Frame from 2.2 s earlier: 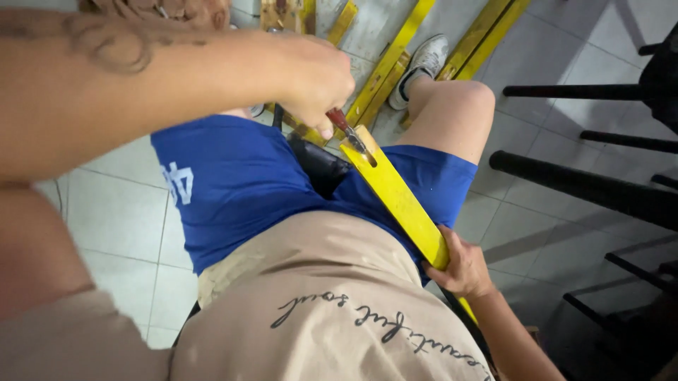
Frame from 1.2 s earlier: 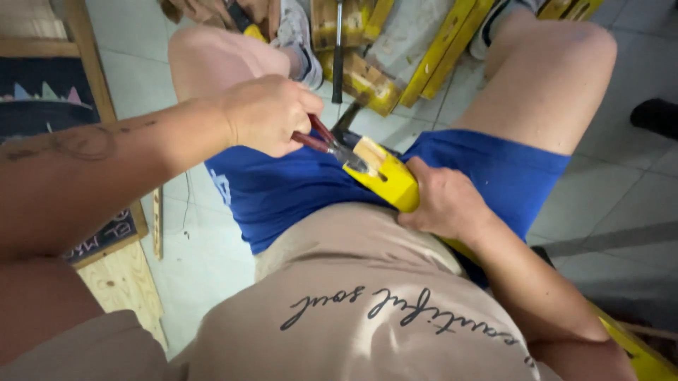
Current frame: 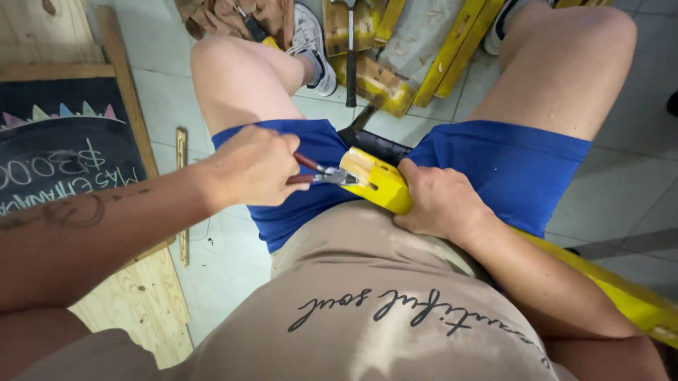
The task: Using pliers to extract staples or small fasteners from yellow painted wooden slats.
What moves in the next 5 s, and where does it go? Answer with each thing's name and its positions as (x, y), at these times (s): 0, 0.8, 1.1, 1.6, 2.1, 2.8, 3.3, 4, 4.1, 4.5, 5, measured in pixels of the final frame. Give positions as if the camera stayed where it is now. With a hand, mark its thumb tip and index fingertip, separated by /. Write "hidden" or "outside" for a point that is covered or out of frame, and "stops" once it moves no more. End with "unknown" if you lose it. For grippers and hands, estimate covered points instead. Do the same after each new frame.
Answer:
red-handled pliers: (320, 174) (321, 174) (324, 178) (331, 191) (345, 162) (349, 160) (348, 168) (338, 167) (337, 168) (330, 173) (331, 183)
long yellow wooden slat: (394, 194) (394, 193) (390, 193) (398, 196) (410, 171) (418, 172) (412, 178) (402, 180) (400, 181) (399, 183) (396, 191)
left hand: (297, 186)/(282, 174) (304, 182)/(287, 174) (292, 170)/(279, 176) (312, 199)/(299, 206) (328, 181)/(320, 187) (328, 183)/(320, 182) (319, 191)/(316, 192) (300, 169)/(297, 176) (302, 170)/(297, 177) (289, 168)/(302, 144) (302, 209)/(300, 195)
right hand: (393, 223)/(404, 182) (389, 223)/(403, 183) (383, 223)/(397, 184) (391, 226)/(407, 187) (404, 199)/(416, 157) (413, 205)/(421, 160) (410, 210)/(419, 167) (400, 213)/(401, 169) (398, 214)/(400, 170) (392, 217)/(397, 171) (390, 223)/(398, 180)

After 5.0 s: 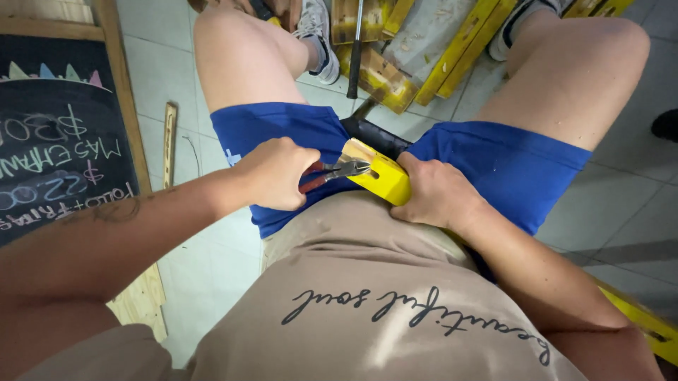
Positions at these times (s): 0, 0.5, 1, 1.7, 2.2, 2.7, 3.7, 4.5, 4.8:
red-handled pliers: (333, 171) (330, 170) (317, 175) (332, 174) (332, 177) (324, 160) stops
left hand: (300, 195)/(300, 181) (297, 194)/(298, 181) (290, 209)/(300, 191) (312, 206)/(313, 186) (306, 203)/(304, 186) (306, 195)/(308, 178) (288, 162)/(280, 167) (297, 167)/(284, 167) (299, 158)/(287, 163)

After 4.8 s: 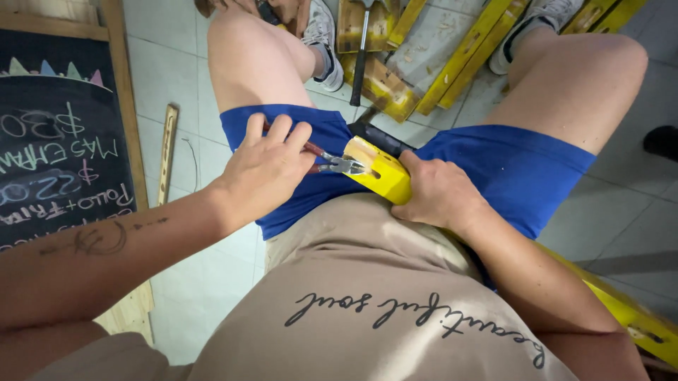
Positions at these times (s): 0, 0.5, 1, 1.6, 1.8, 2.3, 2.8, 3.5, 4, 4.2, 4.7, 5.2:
red-handled pliers: (328, 162) (333, 165) (337, 174) (328, 170) (328, 173) (329, 170) (332, 160) (361, 143) (355, 141) (337, 129) (315, 144) (330, 148)
long yellow wooden slat: (397, 184) (396, 186) (396, 185) (398, 185) (397, 185) (399, 183) (398, 186) (396, 164) (608, 329) (395, 165) stops
small metal staple: hidden hidden hidden hidden hidden hidden hidden hidden hidden hidden (350, 142) (365, 149)
left hand: (309, 157)/(296, 162) (303, 157)/(297, 160) (313, 172)/(300, 176) (294, 173)/(286, 185) (298, 179)/(287, 193) (297, 187)/(290, 186) (300, 150)/(295, 153) (331, 150)/(328, 147) (334, 134)/(332, 151) (340, 122)/(335, 137) (280, 163)/(287, 159) (296, 163)/(305, 158)
right hand: (388, 213)/(402, 172) (385, 216)/(401, 175) (387, 215)/(400, 172) (386, 214)/(400, 173) (388, 215)/(402, 174) (393, 214)/(407, 173) (389, 215)/(401, 174) (389, 192)/(409, 154) (388, 187)/(404, 151) (387, 191)/(403, 151) (387, 195)/(399, 157) (386, 197)/(401, 156)

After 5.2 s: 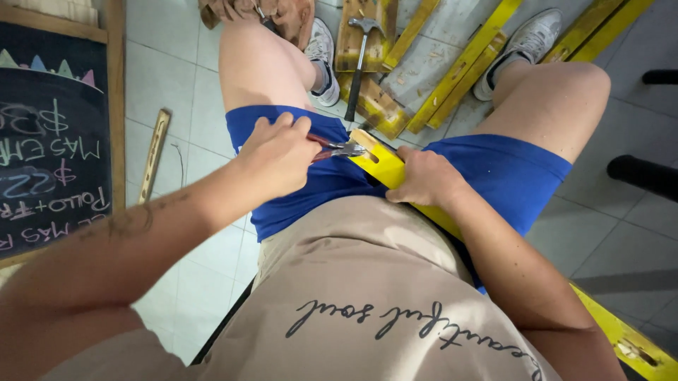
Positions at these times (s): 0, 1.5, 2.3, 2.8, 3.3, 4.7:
red-handled pliers: (333, 149) (367, 144) hidden hidden (368, 110) (335, 135)
long yellow wooden slat: (393, 173) (453, 229) hidden hidden (463, 212) (378, 158)
small metal staple: (366, 151) (398, 150) outside outside hidden hidden
left hand: (299, 162)/(307, 158) (340, 134)/(339, 130) unknown
right hand: (384, 199)/(397, 163) (395, 153)/(395, 148) (677, 270)/outside outside (466, 228)/(498, 167) (373, 174)/(390, 142)

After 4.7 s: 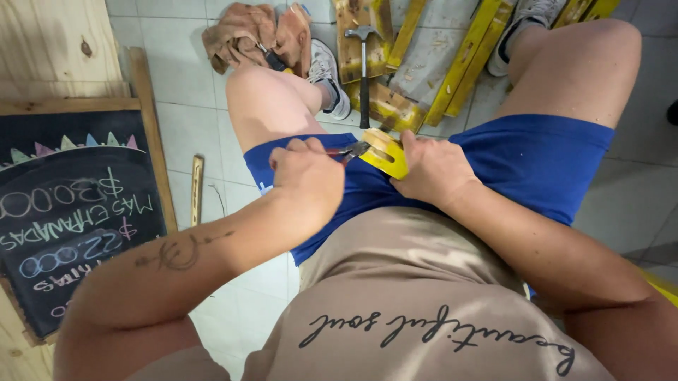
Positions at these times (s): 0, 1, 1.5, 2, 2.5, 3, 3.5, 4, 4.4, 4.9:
red-handled pliers: (347, 152) (326, 156) (359, 157) (339, 150) (337, 146) (329, 158) (338, 151) (335, 163) (318, 160) (319, 173)
long yellow wooden slat: (396, 164) (393, 176) (391, 169) (397, 168) (399, 166) (390, 172) (399, 175) (397, 184) (388, 184) (389, 190)
left hand: (324, 172)/(316, 172) (313, 165)/(294, 162) (338, 184)/(333, 186) (322, 165)/(304, 158) (326, 156)/(308, 145) (317, 169)/(299, 162) (325, 161)/(311, 150) (336, 163)/(318, 162) (306, 162)/(293, 157) (298, 178)/(290, 170)
right hand: (394, 181)/(405, 147) (395, 195)/(401, 159) (393, 189)/(403, 157) (403, 191)/(408, 154) (406, 194)/(408, 154) (396, 192)/(401, 160) (408, 200)/(403, 162) (408, 209)/(402, 169) (396, 209)/(392, 170) (398, 214)/(392, 175)

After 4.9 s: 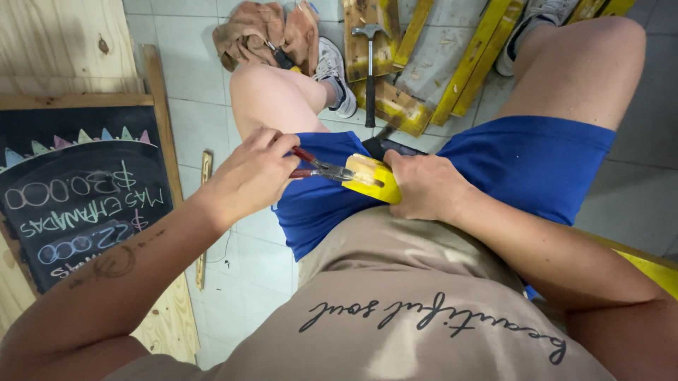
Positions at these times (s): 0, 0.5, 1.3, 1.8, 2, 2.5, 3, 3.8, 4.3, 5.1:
red-handled pliers: (319, 168) (308, 175) (331, 165) (323, 167) (326, 167) (322, 170) (317, 186) (317, 172) (322, 151) (357, 143)
long yellow wooden slat: (389, 186) (390, 185) (389, 183) (388, 181) (389, 180) (388, 183) (384, 190) (384, 183) (377, 191) (423, 217)
small metal staple: hidden hidden hidden hidden hidden (359, 172) (353, 185) (350, 146) (337, 114) (395, 125)
left hand: (298, 172)/(291, 165) (285, 194)/(281, 185) (301, 161)/(302, 151) (290, 166)/(291, 159) (296, 173)/(294, 169) (313, 186)/(292, 181) (313, 202)/(283, 201) (324, 197)/(303, 215) (352, 185)/(344, 162) (356, 165)/(342, 165)
right hand: (396, 210)/(392, 171) (395, 208)/(391, 169) (395, 208)/(393, 168) (396, 205)/(394, 167) (395, 206)/(395, 167) (393, 208)/(394, 169) (395, 209)/(396, 175) (388, 207)/(384, 154) (375, 169)/(374, 169) (383, 138)/(388, 135)

